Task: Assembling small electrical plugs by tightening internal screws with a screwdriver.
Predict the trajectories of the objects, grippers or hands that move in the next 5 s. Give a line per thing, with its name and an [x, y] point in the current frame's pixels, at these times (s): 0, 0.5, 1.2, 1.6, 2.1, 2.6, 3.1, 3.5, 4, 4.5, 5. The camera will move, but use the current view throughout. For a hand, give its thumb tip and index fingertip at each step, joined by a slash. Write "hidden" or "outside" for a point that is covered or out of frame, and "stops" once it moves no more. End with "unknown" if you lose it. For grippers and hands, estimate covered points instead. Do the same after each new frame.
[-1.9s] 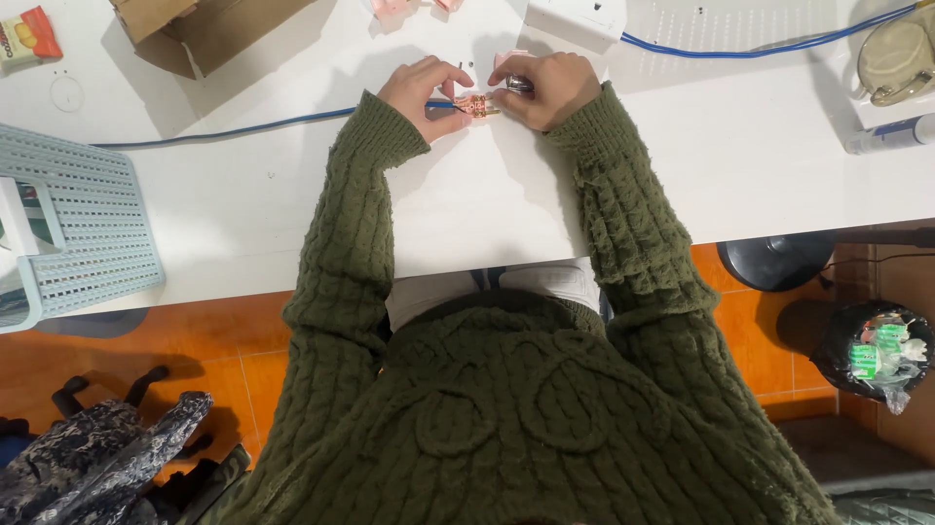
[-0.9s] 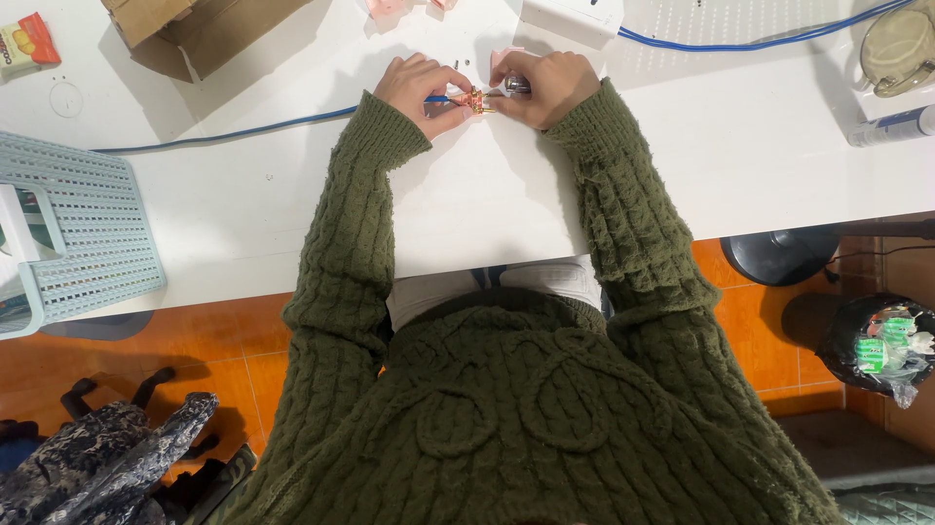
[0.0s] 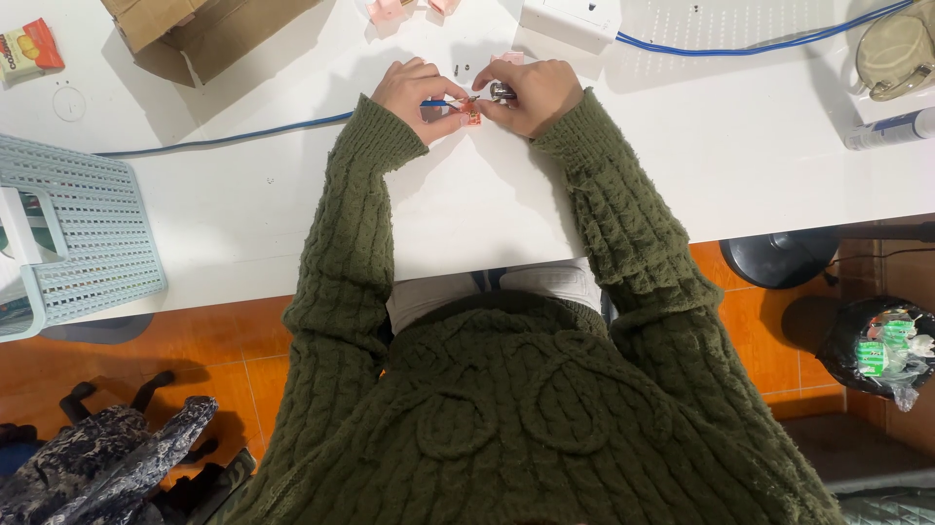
clear-handled screwdriver: [500, 92] [497, 93] [510, 83] [495, 101] [498, 98] [515, 80] [520, 90] [509, 93] [511, 87] [506, 95] [507, 99]
left hand: [475, 120]/[463, 109] [472, 119]/[464, 108] [460, 114]/[456, 91] [460, 109]/[453, 91] [415, 100]/[426, 100] [481, 81]/[475, 71] [449, 70]/[457, 74] [450, 88]/[449, 91] [461, 92]/[465, 95] [472, 100]/[466, 103] [472, 103]/[471, 109]
right hand: [474, 103]/[480, 85] [474, 100]/[480, 94] [488, 97]/[495, 78] [465, 117]/[474, 104] [469, 107]/[476, 99] [473, 84]/[475, 85] [491, 101]/[495, 95] [489, 106]/[496, 97] [479, 91]/[475, 88] [476, 98]/[478, 96] [489, 98]/[479, 102]

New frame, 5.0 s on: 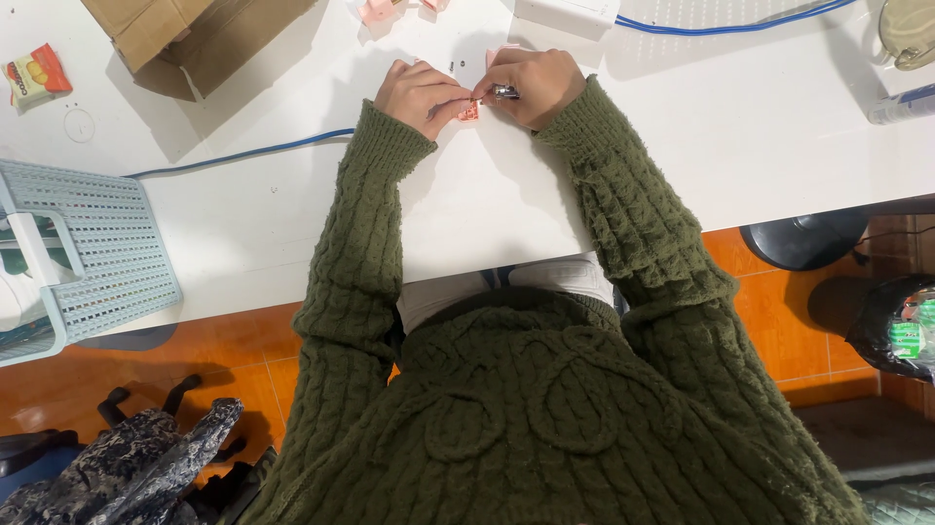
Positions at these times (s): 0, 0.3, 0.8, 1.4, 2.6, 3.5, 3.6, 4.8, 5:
clear-handled screwdriver: [503, 92] [499, 93] [516, 81] [507, 71] hidden [502, 76] [504, 75] [510, 76] [503, 92]
left hand: [467, 99]/[467, 105] [470, 123]/[464, 100] [467, 114]/[460, 98] [463, 118]/[463, 96] [475, 128]/[478, 94] [463, 86]/[466, 86] [466, 86]/[467, 86] [471, 92]/[469, 87] [474, 114]/[466, 110]
right hand: [485, 92]/[475, 97] [476, 91]/[474, 95] [494, 94]/[498, 85] [498, 67]/[499, 71] [494, 77]/[496, 75] [478, 77]/[483, 75] [478, 77]/[480, 75] [476, 87]/[474, 80] [480, 103]/[477, 101]

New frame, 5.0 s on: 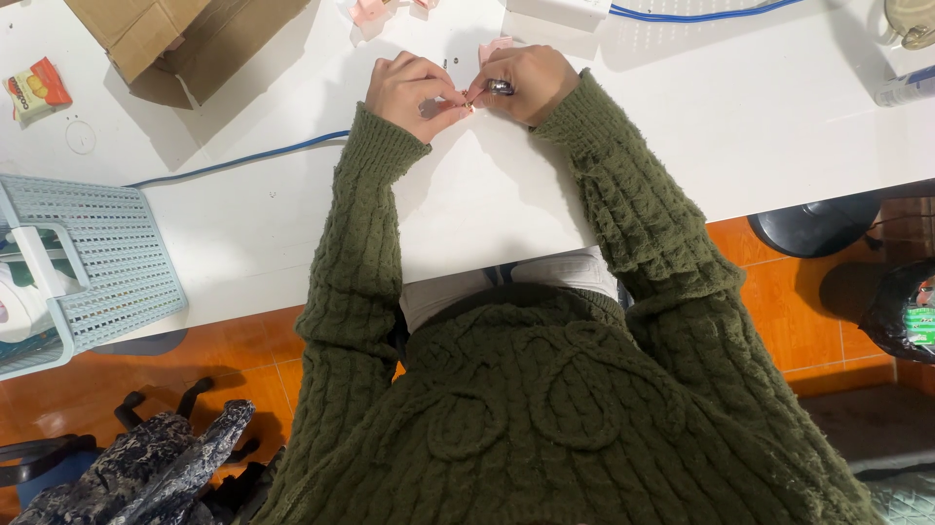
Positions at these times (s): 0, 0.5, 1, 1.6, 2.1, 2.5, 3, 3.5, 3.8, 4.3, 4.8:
clear-handled screwdriver: [498, 88] [497, 92] [494, 90] [494, 81] [488, 55] [500, 20] [486, 40] [469, 57] [469, 57] [463, 63] [454, 74]
left hand: [469, 111]/[460, 107] [459, 106]/[457, 107] [407, 127]/[392, 110] [388, 78]/[395, 59] [421, 78]/[421, 64] [466, 100]/[456, 91] [463, 106]/[453, 91] [464, 107]/[454, 96] [464, 108]/[450, 98] [466, 111]/[451, 95] [462, 106]/[442, 107]
right hand: [475, 100]/[471, 98] [472, 101]/[469, 100] [468, 104]/[467, 99] [467, 108]/[460, 68] [493, 64]/[463, 42] [496, 25]/[491, 5] [477, 42]/[479, 23] [470, 60]/[458, 22] [471, 60]/[457, 25] [469, 64]/[451, 28] [444, 73]/[438, 55]

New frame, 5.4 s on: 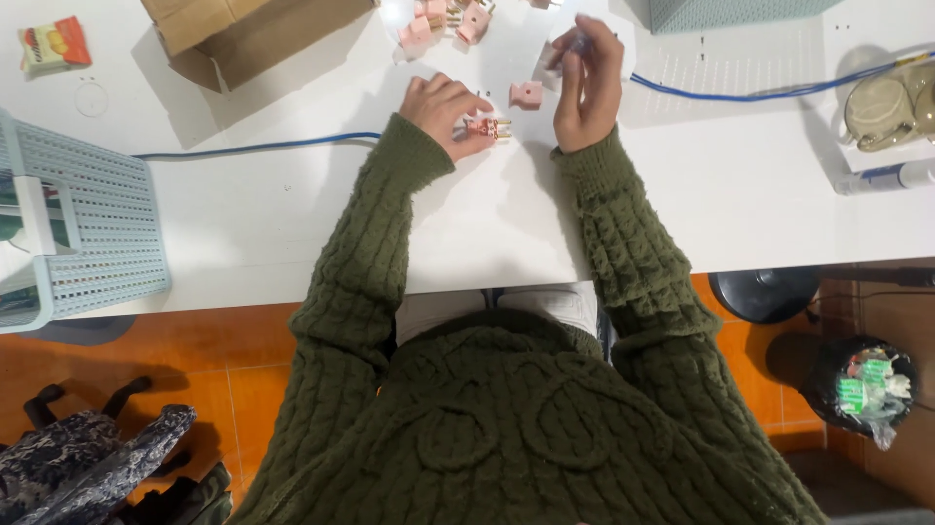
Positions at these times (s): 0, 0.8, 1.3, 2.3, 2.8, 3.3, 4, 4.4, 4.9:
pink plug body with brass pins: [484, 128] [483, 130] [480, 131] [483, 130] [484, 110] [481, 101] [424, 34] [422, 33] [465, 77]
pink plug cover: [526, 95] [500, 97] [485, 114] [483, 126] [483, 107] [482, 99] [423, 33] [421, 32] [465, 76]
clear-handled screwdriver: [571, 44] [524, 96] [506, 110] [514, 131] [516, 127] [516, 122] [500, 114] [505, 111] [511, 99]
left hand: [492, 139]/[485, 117] [415, 123]/[404, 129] [411, 142]/[408, 128] [474, 141]/[471, 118] [490, 105]/[485, 71] [486, 94]/[489, 66] [420, 43]/[414, 11] [415, 43]/[407, 8] [460, 83]/[466, 58]
right hand: [578, 55]/[576, 21] [496, 114]/[507, 90] [486, 130]/[492, 106] [486, 143]/[493, 116] [482, 125]/[485, 89] [480, 121]/[487, 78] [484, 108]/[481, 91] [485, 101]/[486, 91] [510, 90]/[492, 87]

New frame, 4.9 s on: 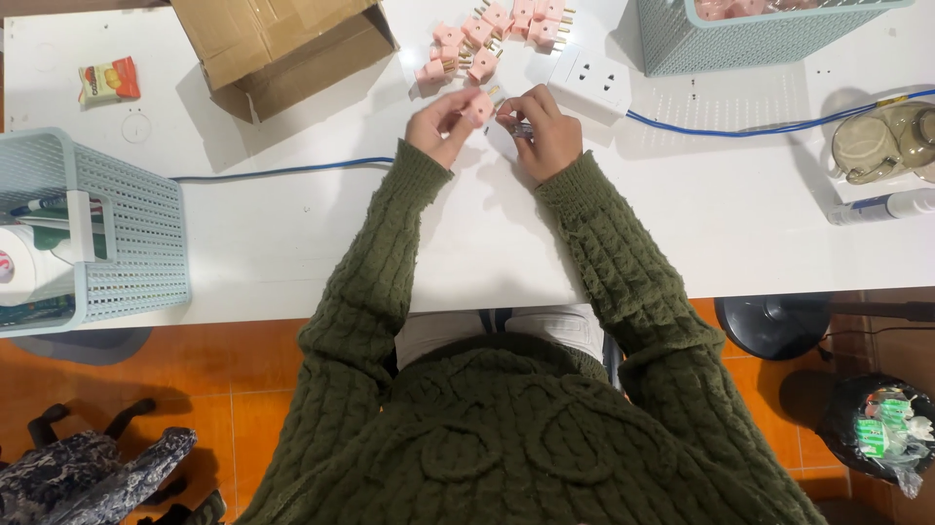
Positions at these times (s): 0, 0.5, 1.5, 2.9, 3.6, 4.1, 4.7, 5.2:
pink plug body with brass pins: [479, 109] [491, 116] [478, 95] [475, 90] [491, 100] stops
pink plug cover: [479, 108] [491, 114] [479, 94] [472, 89] [488, 98] stops
small metal screw: [486, 130] [486, 130] [486, 130] [491, 109] hidden hidden hidden hidden
right hand: [521, 122]/[504, 118] [496, 118]/[509, 96] [507, 115]/[508, 96] [497, 106]/[494, 107] [497, 108]/[496, 107] [500, 106]/[499, 104] stops

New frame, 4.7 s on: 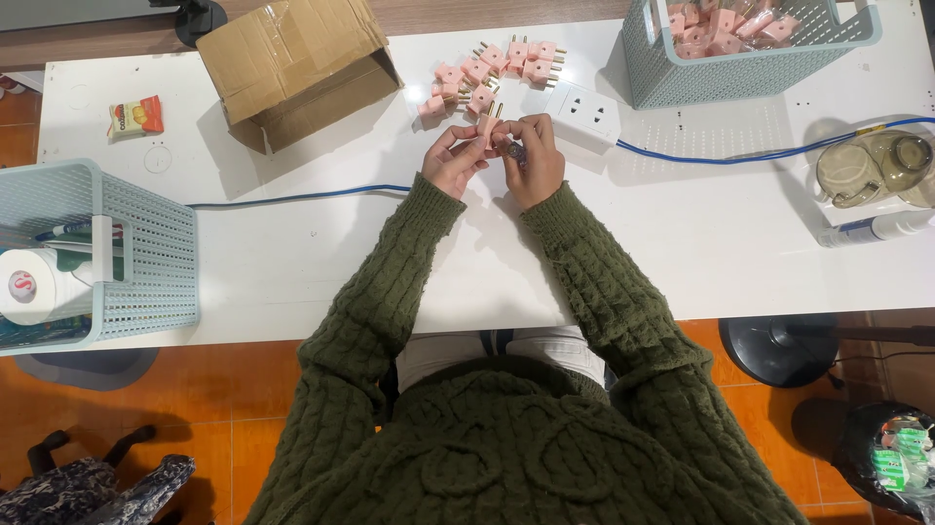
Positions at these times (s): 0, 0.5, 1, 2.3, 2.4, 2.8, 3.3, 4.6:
pink plug body with brass pins: [486, 128] [490, 130] [463, 116] [446, 109] [446, 109] [448, 106] [455, 111] [458, 112]
pink plug cover: [484, 127] [487, 128] [461, 116] [445, 109] [445, 109] [445, 105] [454, 111] [456, 111]
clear-handled screwdriver: [514, 150] [525, 147] [538, 124] [500, 141] stops
left hand: [485, 141]/[480, 135] [482, 140]/[481, 135] [449, 120]/[452, 110] [433, 116]/[437, 106] [434, 117]/[437, 107] [441, 117]/[440, 112] [452, 125]/[450, 117] [451, 125]/[450, 119]
right hand: [497, 136]/[499, 134] [492, 136]/[502, 133] [522, 120]/[514, 110] [499, 143]/[498, 132] stops

